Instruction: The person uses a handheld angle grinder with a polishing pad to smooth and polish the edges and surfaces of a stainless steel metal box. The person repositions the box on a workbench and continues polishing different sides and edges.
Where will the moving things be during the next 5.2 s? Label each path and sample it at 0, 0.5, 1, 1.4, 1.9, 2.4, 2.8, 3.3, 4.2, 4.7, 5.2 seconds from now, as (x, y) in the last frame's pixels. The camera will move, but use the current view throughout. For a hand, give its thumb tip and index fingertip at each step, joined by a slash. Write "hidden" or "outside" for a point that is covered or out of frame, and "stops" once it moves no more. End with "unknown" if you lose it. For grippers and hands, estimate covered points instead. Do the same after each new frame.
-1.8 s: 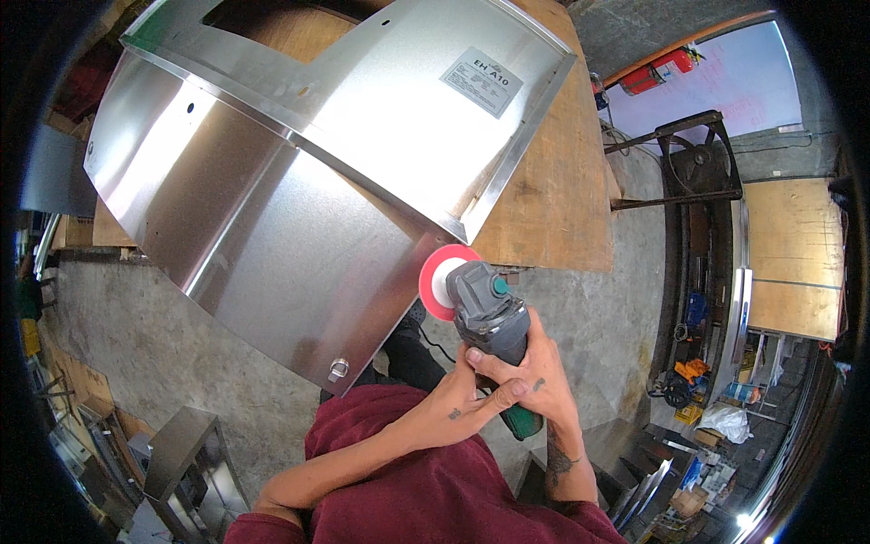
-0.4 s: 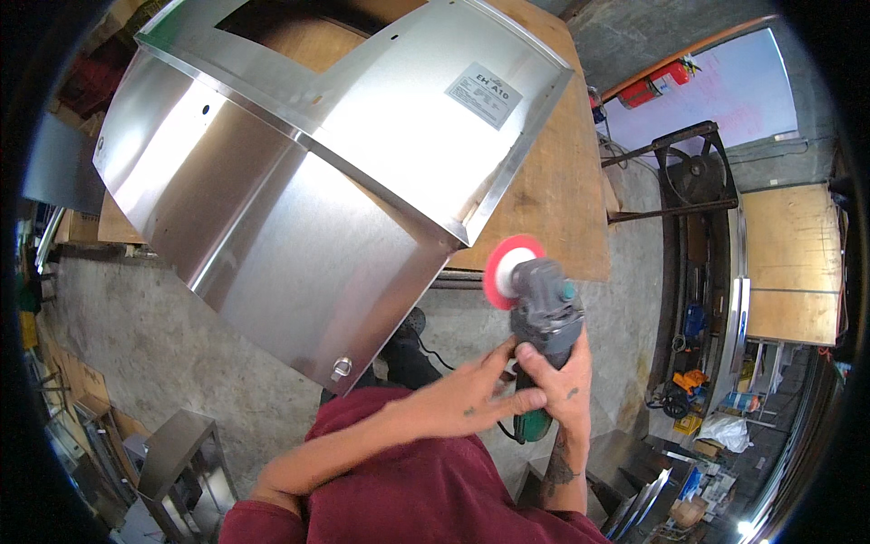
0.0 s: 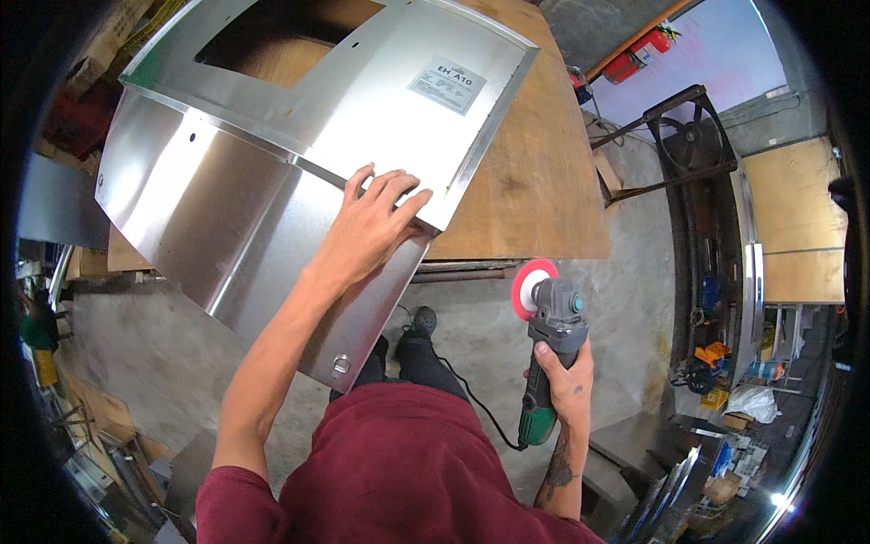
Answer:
green and grey angle grinder with red pad: (555, 340) (565, 343) (578, 316) (575, 319) (578, 307) (472, 340) (447, 335) (428, 274) (442, 213) hidden hidden
stainless steel box with rectangular cutout: (299, 163) (299, 163) (299, 163) (299, 163) (299, 163) (299, 163) (299, 163) (317, 257) (323, 195) (314, 205) (312, 217)
left hand: (421, 234)/(427, 196) (419, 199)/(402, 191) (516, 403)/(528, 343) (533, 398)/(533, 343) (548, 377)/(531, 341) (470, 393)/(451, 374) (425, 382)/(422, 375) (344, 372)/(314, 360) (364, 352)/(337, 350) (363, 355)/(338, 353) (372, 364)/(350, 361)
right hand: (538, 344)/(554, 326) (558, 340)/(565, 326) (618, 293)/(583, 299) (611, 298)/(572, 300) (583, 313)/(561, 307) (452, 351)/(454, 360) (437, 344)/(440, 345) (419, 278)/(423, 275) (428, 234)/(431, 226) stops

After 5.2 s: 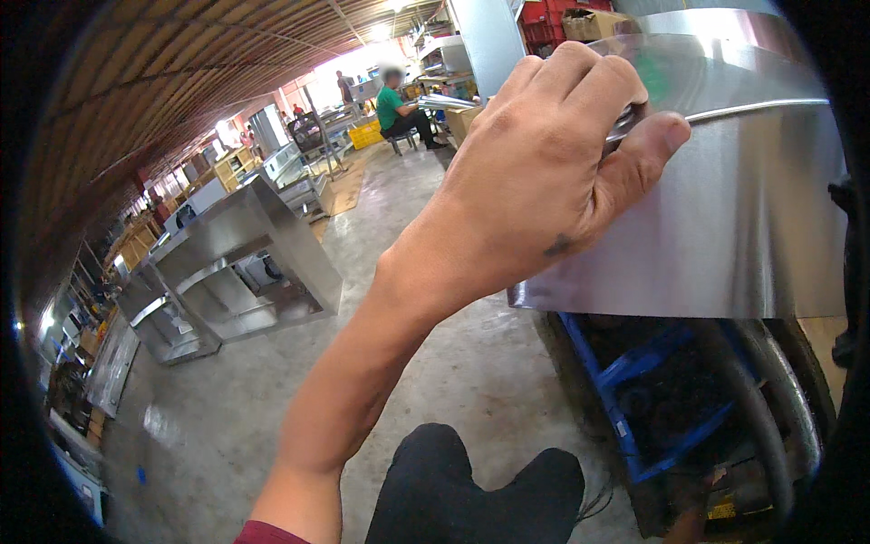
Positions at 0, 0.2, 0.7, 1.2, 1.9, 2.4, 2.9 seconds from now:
left hand: (699, 165)/(657, 115) (704, 158)/(658, 115) (694, 143)/(645, 116) (701, 175)/(659, 124) (696, 153)/(647, 115) (687, 150)/(645, 118) (675, 149)/(639, 119)
right hand: (686, 473)/(698, 468) (686, 476)/(698, 471) (691, 480)/(704, 474) (686, 509)/(701, 501) (660, 476)/(677, 465) (587, 487)/(602, 476) (607, 493)/(622, 481)

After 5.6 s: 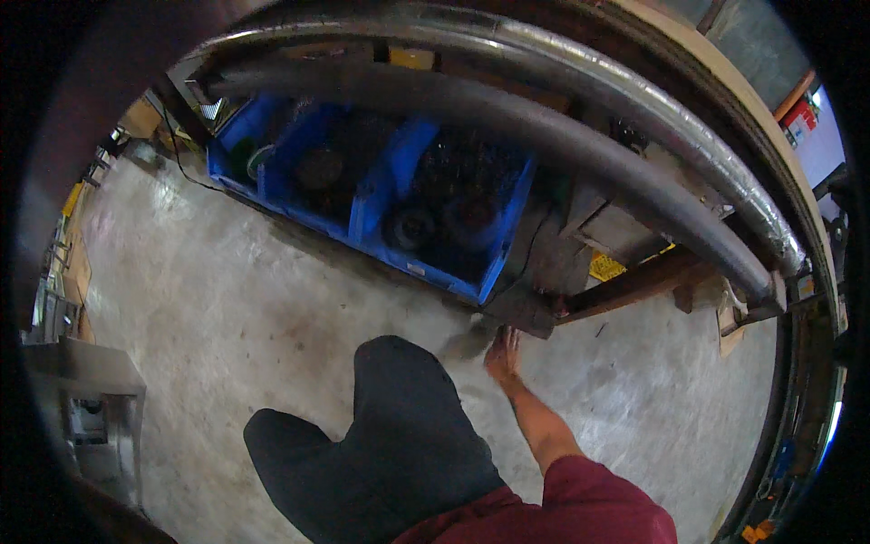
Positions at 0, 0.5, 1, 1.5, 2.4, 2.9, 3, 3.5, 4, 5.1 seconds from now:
stainless steel box with rectangular cutout: hidden hidden hidden (346, 13) hidden hidden hidden outside outside outside
right hand: (493, 349)/(503, 329) (483, 360)/(489, 342) (562, 307)/(562, 293) (539, 313)/(539, 301) unknown

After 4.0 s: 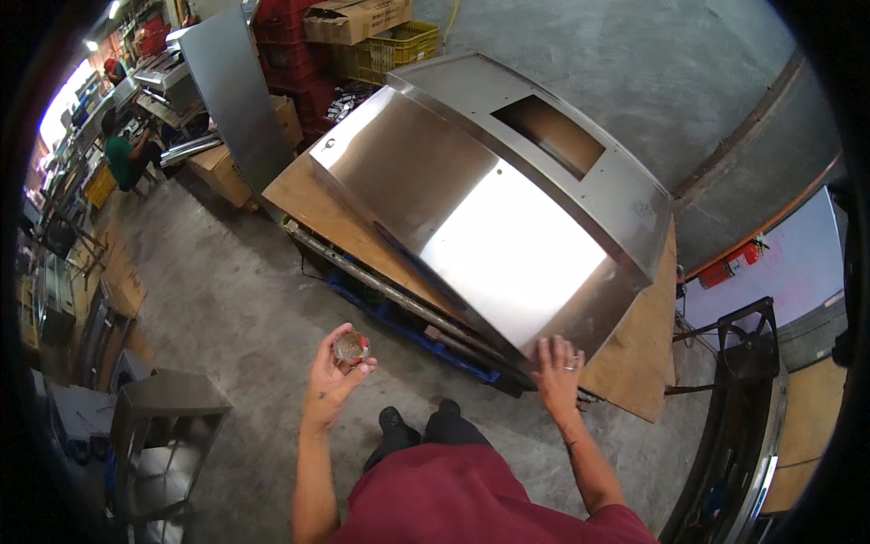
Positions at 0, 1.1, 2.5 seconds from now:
small clear jar with red label: (349, 350) (283, 188) (287, 172)
left hand: (367, 367)/(348, 326) (298, 194)/(284, 178) (296, 175)/(285, 167)
right hand: (536, 374)/(543, 340) (375, 211)/(381, 199) (351, 243)/(348, 221)

